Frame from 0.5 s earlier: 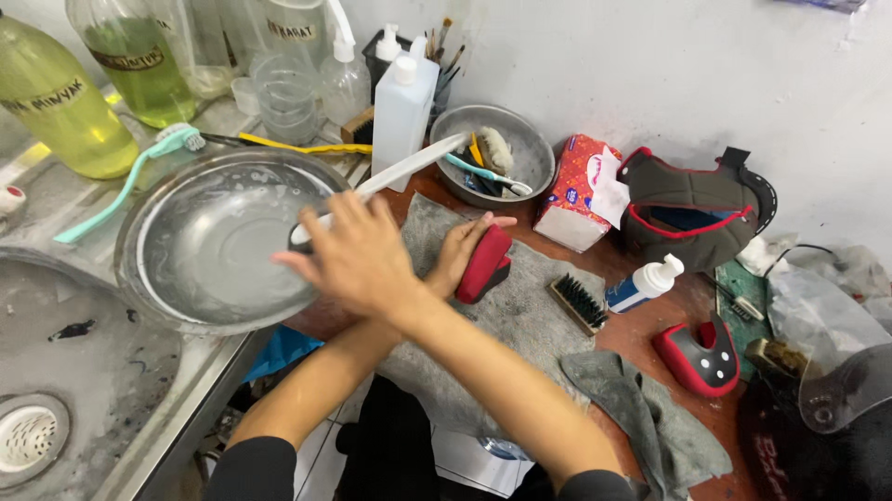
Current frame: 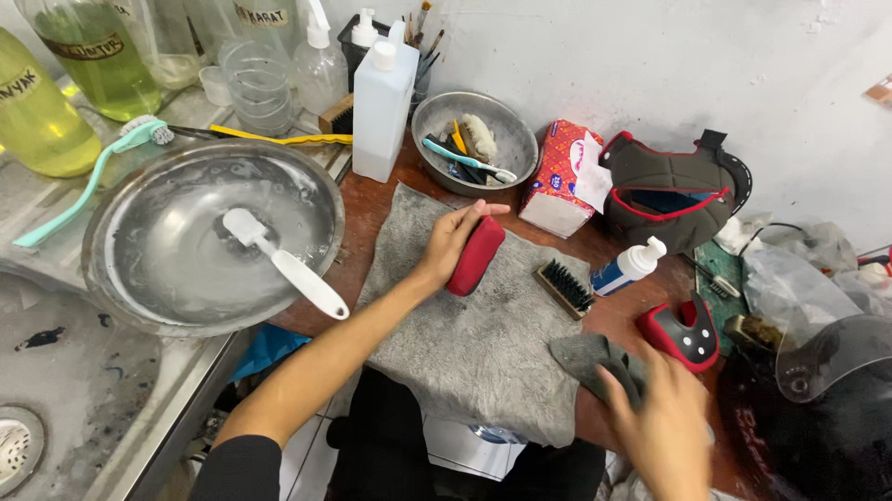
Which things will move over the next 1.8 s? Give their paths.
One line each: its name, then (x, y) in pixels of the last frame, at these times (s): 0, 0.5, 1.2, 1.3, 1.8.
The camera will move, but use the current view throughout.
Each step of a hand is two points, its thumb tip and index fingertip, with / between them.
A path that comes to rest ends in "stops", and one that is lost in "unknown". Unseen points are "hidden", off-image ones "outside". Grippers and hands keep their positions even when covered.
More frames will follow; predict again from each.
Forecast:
red and black helmet cheek pad: (475, 256) (494, 291) (526, 351) (531, 361) (503, 289)
dark grey wiping cloth: (602, 369) (566, 301) (559, 298) (617, 248) (656, 375)
left hand: (483, 211)/(509, 217) (545, 250)/(567, 236) (536, 283)/(548, 255) (541, 293)/(554, 264) (472, 241)/(504, 231)
right hand: (594, 394)/(633, 358) (568, 318)/(582, 313) (586, 261)/(586, 262) (634, 229)/(634, 234) (657, 350)/(688, 342)

